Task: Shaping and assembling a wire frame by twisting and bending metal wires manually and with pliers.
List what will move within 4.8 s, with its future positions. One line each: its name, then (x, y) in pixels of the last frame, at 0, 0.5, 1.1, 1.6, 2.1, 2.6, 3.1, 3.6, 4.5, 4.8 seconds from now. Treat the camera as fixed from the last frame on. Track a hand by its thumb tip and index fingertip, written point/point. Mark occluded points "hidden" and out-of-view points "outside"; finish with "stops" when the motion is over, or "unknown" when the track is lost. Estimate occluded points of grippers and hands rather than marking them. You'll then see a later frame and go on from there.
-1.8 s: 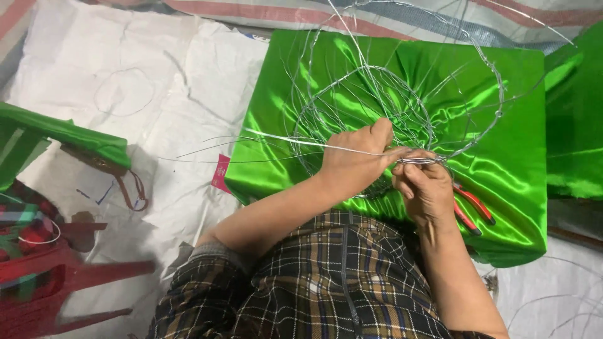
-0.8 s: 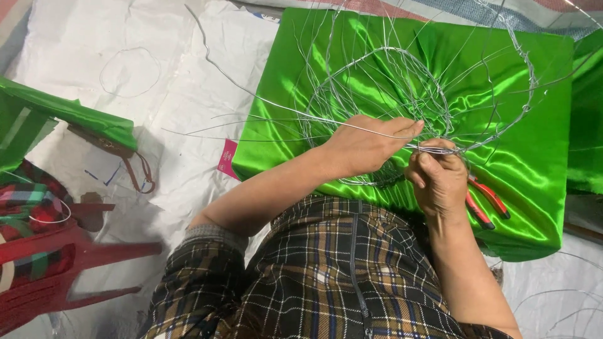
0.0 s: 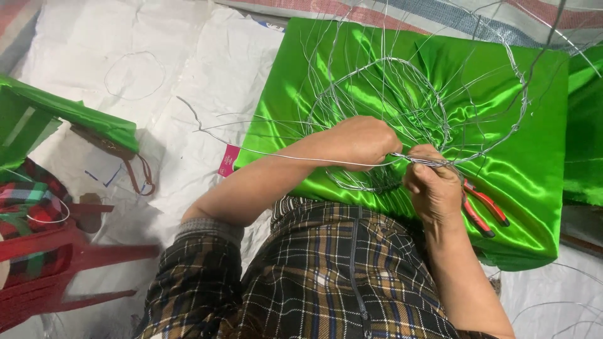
left hand: (381, 149)/(379, 159) (397, 135)/(406, 133) (366, 159)/(360, 149) (379, 185)/(373, 190) (385, 188)/(382, 188) (402, 108)/(394, 111) (393, 161)/(396, 139) (404, 149)/(397, 151) (417, 151)/(416, 152) (427, 149)/(420, 155)
right hand: (416, 162)/(415, 157) (427, 156)/(424, 150) (423, 158)/(422, 155) (425, 155)/(426, 152) (415, 160)/(404, 142) (413, 159)/(402, 147) (412, 158)/(401, 146) (410, 162)/(393, 165) (443, 176)/(452, 160) (450, 132)/(465, 115)

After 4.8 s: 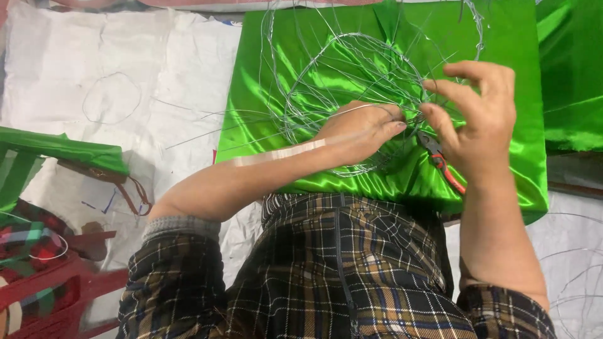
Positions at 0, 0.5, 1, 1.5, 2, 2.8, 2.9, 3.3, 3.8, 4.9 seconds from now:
left hand: (400, 125)/(396, 133) (403, 115)/(398, 119) (402, 120)/(404, 122) (401, 113)/(382, 129) (397, 115)/(396, 130) (382, 111)/(401, 119) (385, 111)/(404, 120) (388, 114)/(405, 125) (420, 117)/(410, 122) (323, 158)/(309, 167)
right hand: (418, 104)/(430, 85) (482, 29)/(462, 31) (487, 40)/(473, 26) (456, 56)/(463, 30) (405, 153)/(404, 131) (417, 141)/(417, 158) (418, 140)/(418, 159) (403, 143)/(402, 157) (408, 135)/(433, 129) (454, 80)/(458, 101)

